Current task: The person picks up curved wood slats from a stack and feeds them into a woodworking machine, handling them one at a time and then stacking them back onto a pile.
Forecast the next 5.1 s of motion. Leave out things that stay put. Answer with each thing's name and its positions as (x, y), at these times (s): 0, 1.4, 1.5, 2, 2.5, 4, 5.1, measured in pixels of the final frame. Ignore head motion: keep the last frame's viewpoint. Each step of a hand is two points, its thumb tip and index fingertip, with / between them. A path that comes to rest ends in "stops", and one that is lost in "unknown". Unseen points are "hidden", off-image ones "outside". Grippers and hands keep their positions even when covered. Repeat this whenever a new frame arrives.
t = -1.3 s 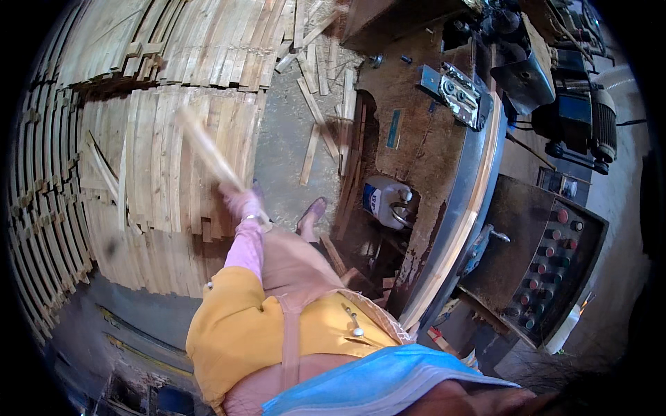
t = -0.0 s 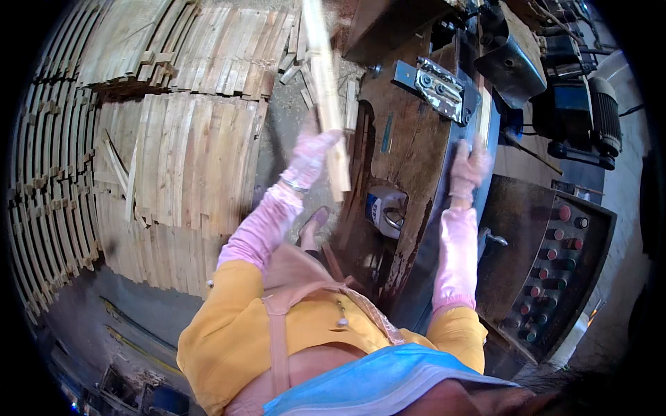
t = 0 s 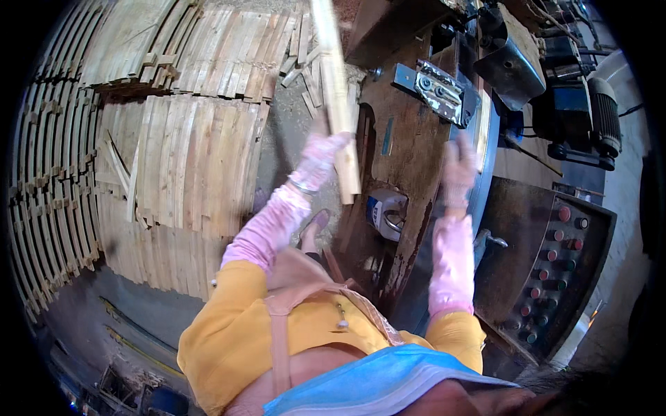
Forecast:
pair of curved wood slats: (335, 99) (455, 235) (464, 207) (477, 141) (477, 141) hidden hidden
pair of curved wood slats: hidden (246, 163) (243, 164) (308, 112) (460, 225) (477, 131) hidden
pair of curved wood slats: hidden hidden hidden hidden hidden (326, 106) (475, 172)
left hand: (350, 137)/(332, 109) (245, 180)/(231, 166) (243, 177)/(232, 165) (313, 116)/(305, 108) (362, 193)/(356, 177) (343, 114)/(336, 99) (274, 166)/(251, 151)
right hand: (444, 150)/(453, 137) (424, 296)/(443, 293) (438, 272)/(455, 269) (427, 177)/(438, 160) (418, 285)/(442, 277) (410, 180)/(423, 158) (451, 234)/(470, 228)

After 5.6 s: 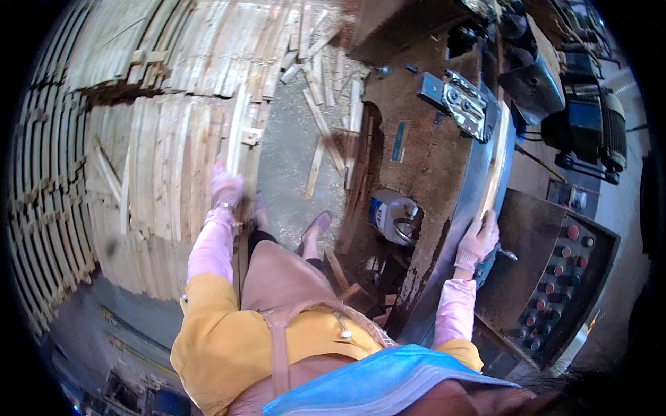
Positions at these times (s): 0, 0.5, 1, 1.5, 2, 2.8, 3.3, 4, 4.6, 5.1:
pair of curved wood slats: (496, 166) (508, 133) hidden hidden hidden hidden hidden hidden hidden hidden
pair of curved wood slats: (236, 144) (453, 127) (537, 187) (491, 193) (494, 161) (503, 111) hidden hidden hidden hidden
pair of curved wood slats: hidden hidden hidden (203, 166) (232, 139) (471, 225) (514, 198) (478, 218) (495, 153) (495, 153)
pair of curved wood slats: hidden hidden hidden hidden hidden hidden hidden (194, 174) (286, 132) (475, 228)
left hand: (233, 176)/(218, 162) (451, 159)/(451, 134) (332, 217)/(321, 202) (236, 172)/(221, 158) (241, 176)/(221, 159) (429, 238)/(425, 214) (447, 238)/(455, 208) (211, 184)/(193, 171) (299, 147)/(289, 137) (373, 213)/(370, 191)
right hand: (478, 217)/(492, 209) (424, 239)/(449, 216) (479, 235)/(499, 234) (458, 263)/(474, 257) (478, 217)/(487, 211) (429, 293)/(450, 282) (464, 255)/(484, 249) (450, 282)/(467, 275) (442, 183)/(453, 164) (438, 289)/(459, 280)

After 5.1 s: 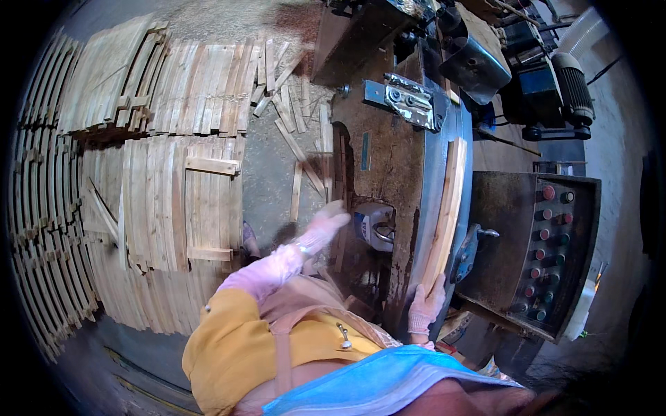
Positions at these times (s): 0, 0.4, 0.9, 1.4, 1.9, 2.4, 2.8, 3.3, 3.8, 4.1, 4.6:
pair of curved wood slats: (446, 215) (485, 115) (455, 181) (448, 143) (438, 111) hidden hidden hidden hidden hidden hidden
pair of curved wood slats: hidden hidden (131, 200) (150, 197) (327, 124) (466, 172) (475, 135) (450, 176) (448, 144) (448, 144) hidden
pair of curved wood slats: hidden hidden hidden hidden hidden hidden (168, 212) (161, 201) (259, 150) (431, 164) (461, 203)
left hand: (346, 219)/(342, 201) (270, 208)/(259, 202) (142, 192)/(126, 194) (159, 204)/(154, 207) (345, 130)/(340, 132) (321, 214)/(318, 211) (213, 192)/(191, 192) (174, 219)/(167, 226) (270, 145)/(271, 150) (404, 204)/(395, 183) (303, 242)/(294, 234)
right hand: (425, 283)/(445, 270) (463, 177)/(479, 171) (444, 266)/(455, 259) (456, 192)/(463, 192) (361, 237)/(381, 200) (444, 241)/(463, 229) (453, 203)/(469, 192) (447, 234)/(460, 228) (398, 193)/(410, 172) (411, 269)/(439, 252) (437, 259)/(456, 254)

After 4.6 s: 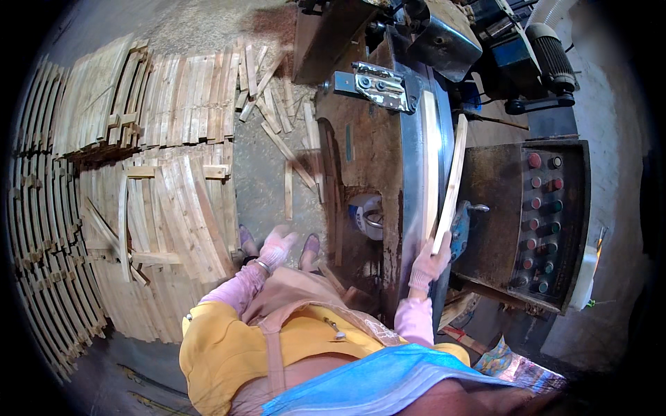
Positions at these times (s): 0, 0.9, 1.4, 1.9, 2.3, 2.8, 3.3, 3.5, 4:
pair of curved wood slats: (447, 182) (437, 205) (433, 125) (433, 125) hidden hidden hidden hidden hidden
pair of curved wood slats: (179, 220) (180, 217) (184, 175) (423, 204) (463, 86) (422, 202) (428, 114) (418, 110) hidden
pair of curved wood slats: hidden hidden hidden (186, 214) (186, 214) (174, 219) (183, 184) (236, 132) (434, 175)
left hand: (297, 234)/(288, 227) (186, 221)/(175, 232) (202, 175)/(199, 181) (365, 207)/(360, 197) (278, 200)/(270, 200) (195, 225)/(186, 229) (202, 194)/(198, 191) (286, 155)/(285, 152) (324, 219)/(320, 212)
right hand: (430, 241)/(449, 235) (434, 264)/(443, 258) (403, 173)/(415, 164) (415, 277)/(435, 265) (441, 157)/(457, 153) (423, 272)/(439, 264) (426, 149)/(437, 142) (343, 206)/(357, 171) (425, 252)/(447, 240)

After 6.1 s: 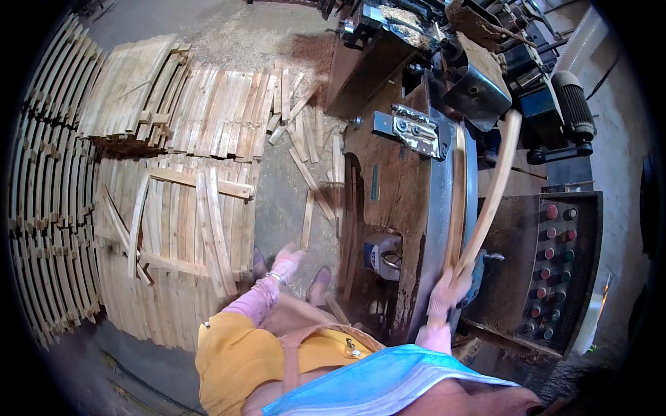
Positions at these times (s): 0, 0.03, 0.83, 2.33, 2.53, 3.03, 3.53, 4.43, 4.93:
pair of curved wood slats: (489, 200) (498, 184) (453, 211) hidden hidden hidden hidden hidden hidden
pair of curved wood slats: (213, 231) (213, 231) (211, 215) (383, 220) (358, 215) (303, 199) (320, 173) (479, 146) (456, 240)
curved wood slat: hidden hidden hidden (490, 155) (474, 164) (456, 204) (457, 168) hidden hidden
left hand: (303, 250)/(293, 243) (299, 249)/(288, 243) (225, 249)/(198, 241) (383, 241)/(386, 236) (369, 228)/(368, 224) (331, 205)/(326, 204) (352, 189)/(348, 178) (328, 241)/(315, 229) (224, 262)/(209, 280)
right hand: (451, 264)/(467, 258) (454, 248)/(470, 241) (446, 280)/(464, 272) (458, 213)/(480, 206) (445, 234)/(464, 226) (445, 263)/(462, 254) (413, 229)/(419, 209) (462, 198)/(475, 193) (440, 306)/(453, 300)

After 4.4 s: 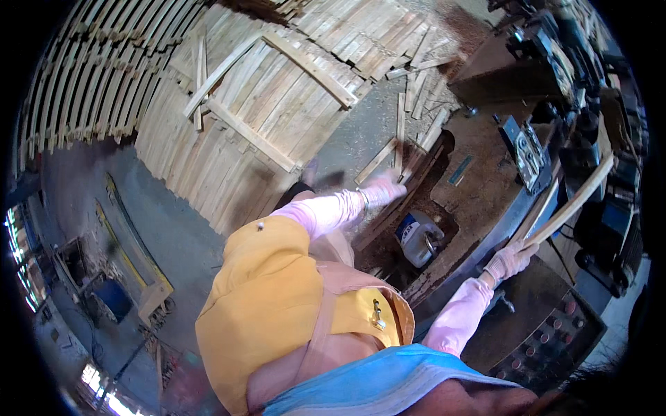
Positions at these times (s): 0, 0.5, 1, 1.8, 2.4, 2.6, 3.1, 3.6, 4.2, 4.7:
pair of curved wood slats: (567, 208) (500, 272) (540, 212) hidden hidden hidden hidden hidden hidden hidden
pair of curved wood slats: (250, 135) (252, 132) (330, 111) (533, 262) (510, 253) (502, 254) (538, 202) hidden hidden hidden
pair of curved wood slats: (310, 69) (310, 69) (310, 69) (310, 69) (315, 66) (316, 72) (376, 88) (510, 256) (565, 220) (498, 253)
left hand: (399, 189)/(392, 172) (287, 148)/(262, 156) (355, 155)/(359, 154) (374, 160)/(364, 158) (341, 89)/(315, 89) (333, 104)/(313, 99) (383, 154)/(368, 122) (451, 267)/(461, 243) (411, 212)/(408, 197) (319, 140)/(310, 137)
right hand: (523, 238)/(534, 243) (443, 311)/(454, 314) (513, 232)/(525, 232) (472, 288)/(490, 296) (451, 310)/(464, 315) (442, 316)/(450, 316) (513, 229)/(522, 229) (431, 301)/(460, 304) (513, 241)/(525, 245) (463, 293)/(473, 295)

